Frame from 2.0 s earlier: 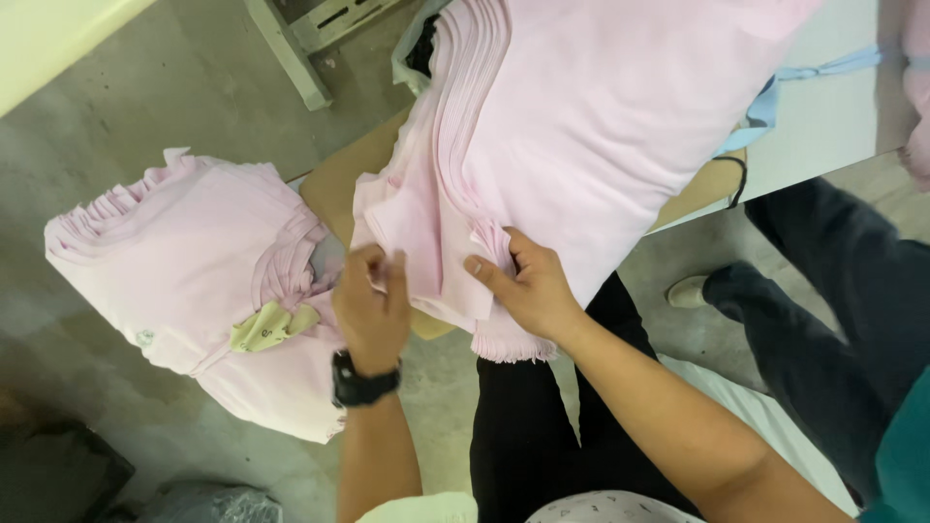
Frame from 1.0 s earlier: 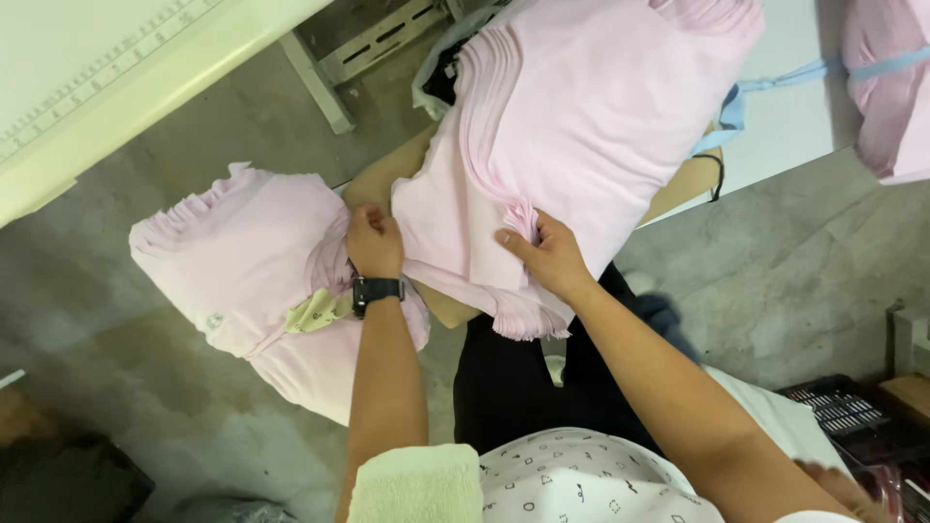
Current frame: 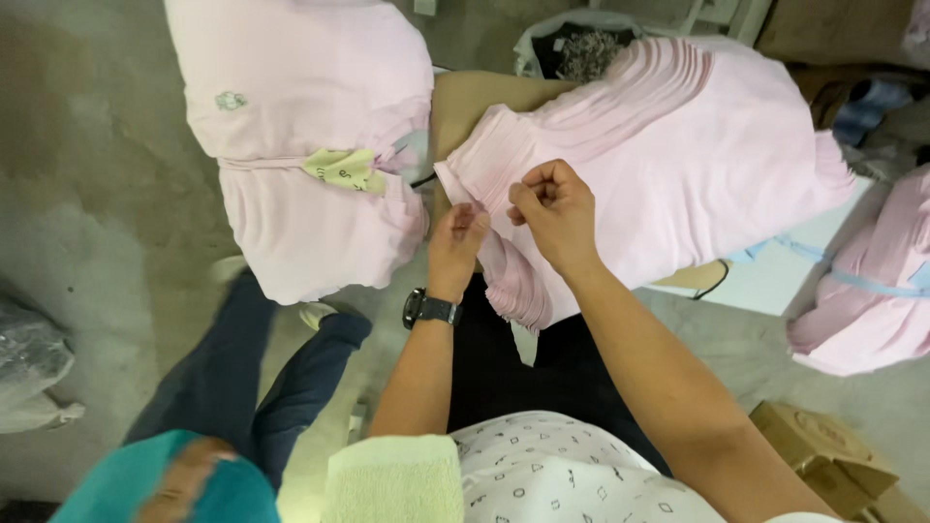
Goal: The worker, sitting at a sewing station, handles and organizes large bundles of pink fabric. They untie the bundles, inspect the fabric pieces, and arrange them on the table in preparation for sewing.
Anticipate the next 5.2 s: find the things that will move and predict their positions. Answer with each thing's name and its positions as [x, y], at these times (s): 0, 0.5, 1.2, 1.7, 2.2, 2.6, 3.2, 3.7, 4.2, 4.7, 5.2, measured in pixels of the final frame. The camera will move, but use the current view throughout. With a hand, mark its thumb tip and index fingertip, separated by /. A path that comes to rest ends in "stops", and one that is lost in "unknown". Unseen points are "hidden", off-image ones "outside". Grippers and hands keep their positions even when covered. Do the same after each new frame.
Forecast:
stack of pink fabric panels: [639, 174] [652, 176] [657, 175] [659, 170] [651, 172] [663, 171] [676, 172] [672, 173] [669, 177] stops
left hand: [490, 219]/[473, 210] [473, 152]/[471, 146] [529, 201]/[519, 187] [564, 276]/[568, 247] [510, 123]/[476, 157] [515, 167]/[492, 132] [510, 173]/[520, 140] [513, 173]/[493, 139] [505, 157]/[506, 130] [497, 165]/[496, 140] [509, 171]/[484, 160]
right hand: [517, 198]/[527, 192] [554, 252]/[557, 234] [546, 222]/[539, 219] [560, 212]/[557, 217] [571, 224]/[574, 223] [568, 221]/[572, 220] [555, 219]/[562, 226] [554, 218]/[562, 227] [554, 224]/[560, 228] [548, 225]/[556, 227] [539, 220]/[550, 226]

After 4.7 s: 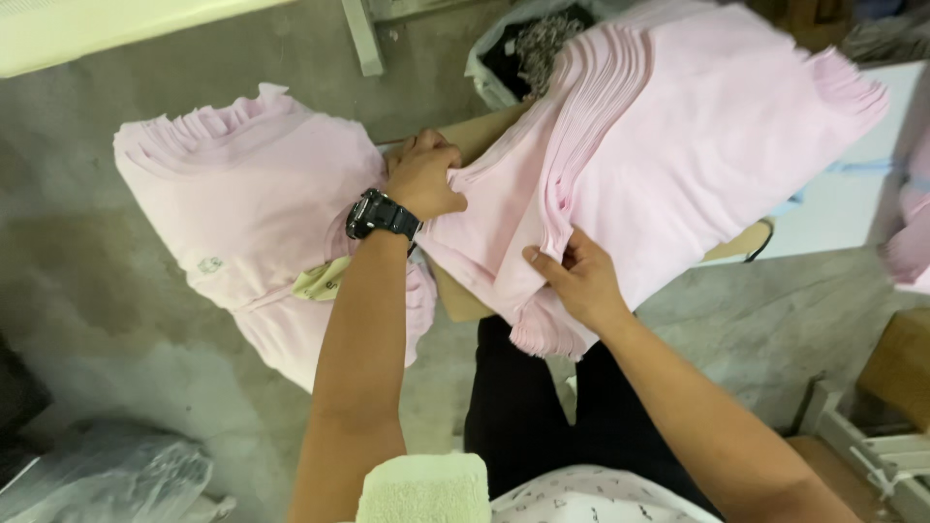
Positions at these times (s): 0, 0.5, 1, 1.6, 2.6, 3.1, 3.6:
stack of pink fabric panels: [647, 160] [653, 163] [655, 164] [656, 171] [644, 179] [681, 187] [757, 255]
left hand: [466, 209]/[457, 183] [477, 213]/[452, 208] [505, 250]/[490, 237] [546, 302]/[506, 245] [572, 326]/[565, 288] [550, 187]/[553, 164] [903, 371]/outside
right hand: [533, 258]/[545, 252] [521, 257]/[538, 254] [535, 236]/[540, 251] [565, 220]/[540, 237] [533, 249]/[561, 233] [612, 305]/[643, 289] [735, 436]/[756, 423]

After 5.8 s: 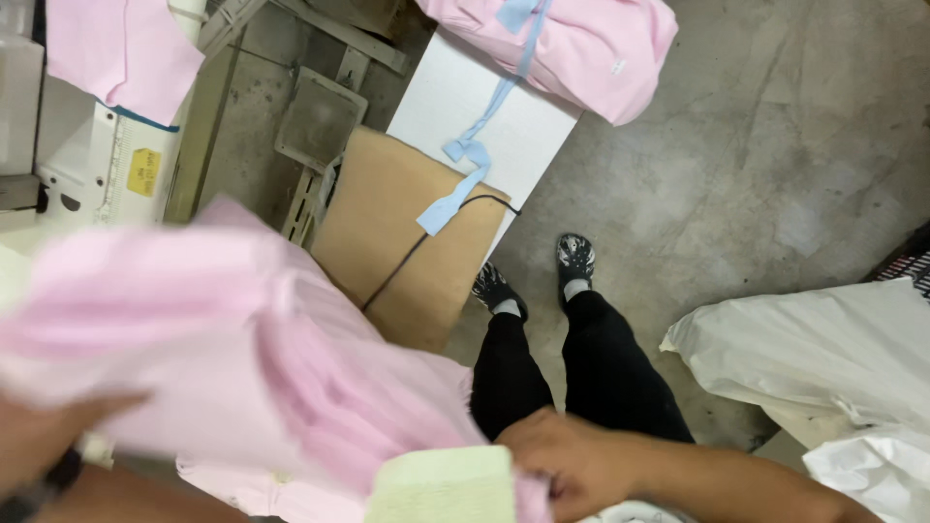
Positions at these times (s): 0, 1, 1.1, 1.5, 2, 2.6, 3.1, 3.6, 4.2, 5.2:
stack of pink fabric panels: [247, 363] [421, 206] [418, 189] [425, 200] [427, 194] [428, 196] [430, 200] [437, 187] [434, 191] [447, 201]
left hand: [170, 361]/[154, 288] [414, 74]/[408, 57] [421, 101]/[432, 70] [422, 116]/[438, 97] [429, 94]/[439, 87] [424, 117]/[428, 112] [404, 120]/[416, 118] [437, 97]/[441, 94] [420, 131]/[421, 117] [431, 116]/[424, 104]
right hand: [530, 511]/[522, 487] [546, 217]/[549, 206] [548, 221]/[551, 212] [546, 224]/[551, 216] [547, 230]/[552, 221] [546, 225]/[553, 217] [550, 235]/[552, 221] [548, 243]/[555, 224] [552, 245]/[557, 225] [539, 238]/[555, 209]

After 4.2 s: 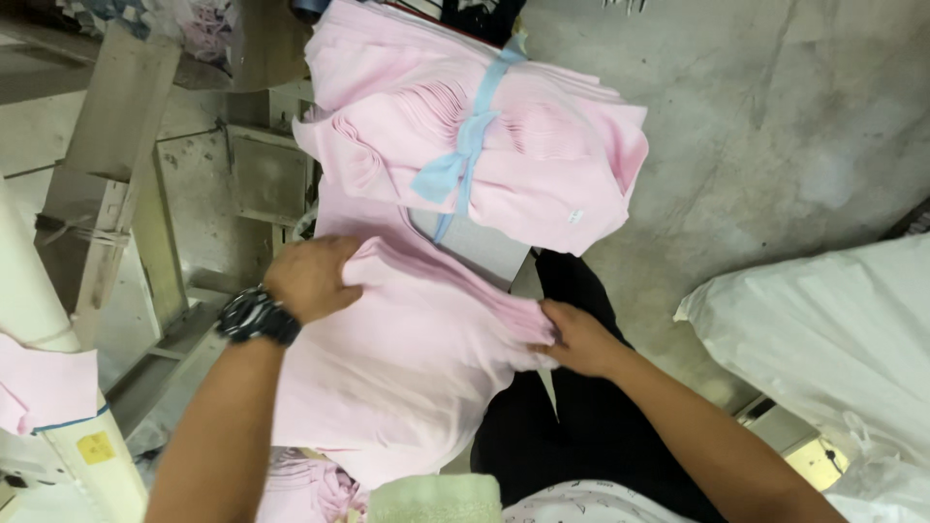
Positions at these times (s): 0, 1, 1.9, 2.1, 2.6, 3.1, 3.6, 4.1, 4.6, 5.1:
stack of pink fabric panels: [395, 346] [414, 345] [403, 339] [396, 335] [407, 345] [378, 366] [433, 464] [189, 473] outside [95, 385]
left hand: [363, 294]/[360, 268] [373, 246]/[363, 224] [372, 225]/[364, 215] [372, 261]/[360, 206] [353, 341]/[326, 303] outside outside unknown
right hand: [533, 359]/[536, 325] [517, 358]/[531, 306] [510, 359]/[526, 323] [509, 359]/[525, 326] [511, 361]/[528, 304] outside outside unknown

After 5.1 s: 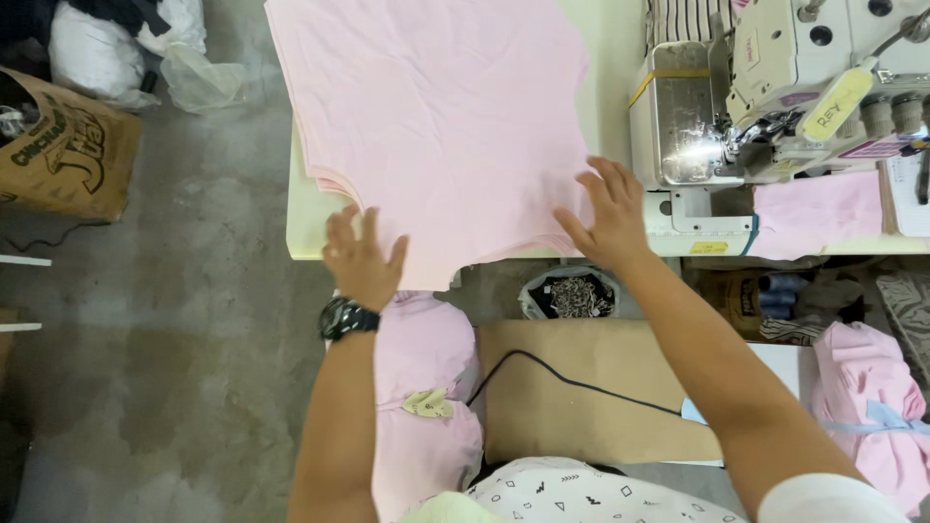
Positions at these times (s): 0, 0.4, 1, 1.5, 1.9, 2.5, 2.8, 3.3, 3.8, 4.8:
stack of pink fabric panels: [443, 123] [439, 112] [420, 257] stops
folded pink fabric bundle: [421, 400] [421, 400] [409, 390] [405, 367] [417, 376] [424, 417] [517, 427] [555, 398] [539, 364] [536, 363]
pink fabric tie strip: [389, 405] [389, 405] [389, 405] [389, 405] [375, 412] [471, 457] [523, 481] [574, 415] [573, 367] [561, 379]
left hand: [407, 242]/[375, 218] [439, 220]/[420, 191] [387, 372]/[360, 347] [377, 474]/[357, 465] [339, 403]/[356, 407] outside/[444, 494] [485, 470]/[460, 419] [561, 438]/[510, 391] [571, 437]/[537, 381] [543, 377]/[509, 374]
right hand: [555, 218]/[581, 187] [520, 202]/[530, 174] [587, 375]/[580, 335] [496, 411]/[492, 393] [410, 409]/[451, 389] [387, 432]/[427, 447] [510, 440]/[508, 427] [600, 357]/[586, 370] [610, 443]/[625, 400] [601, 366]/[607, 370]

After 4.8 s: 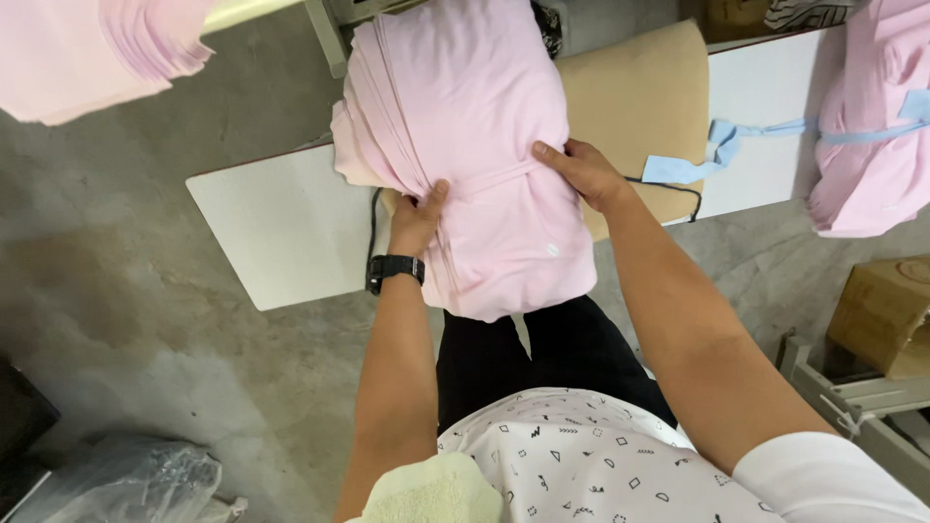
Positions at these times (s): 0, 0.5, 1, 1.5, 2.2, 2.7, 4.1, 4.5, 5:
folded pink fabric bundle: [465, 160] [456, 189] [514, 185] [503, 182] [521, 181] [517, 176] [520, 162] [531, 176] [498, 175]
yellow paper tag: hidden hidden [524, 218] [524, 218] [545, 191] [529, 188] [458, 198] [496, 252] [478, 240]
pink fabric tie strip: [487, 179] [488, 223] [543, 219] [561, 202] [616, 209] [543, 199] [566, 249] [539, 222] [420, 209]
left hand: [452, 189]/[418, 192] [451, 264]/[405, 221] [612, 362]/[575, 301] [525, 298]/[528, 282] [525, 198]/[523, 181] [523, 182]/[521, 181] [550, 223]/[548, 218] [546, 257]/[532, 243] [388, 245]/[378, 234]
right hand: [527, 153]/[544, 152] [528, 189]/[522, 183] [607, 218]/[570, 231] [569, 221]/[581, 197] [657, 215]/[670, 248] [535, 236]/[541, 204] [563, 314]/[580, 319] [559, 249]/[566, 211] [530, 244]/[532, 234]

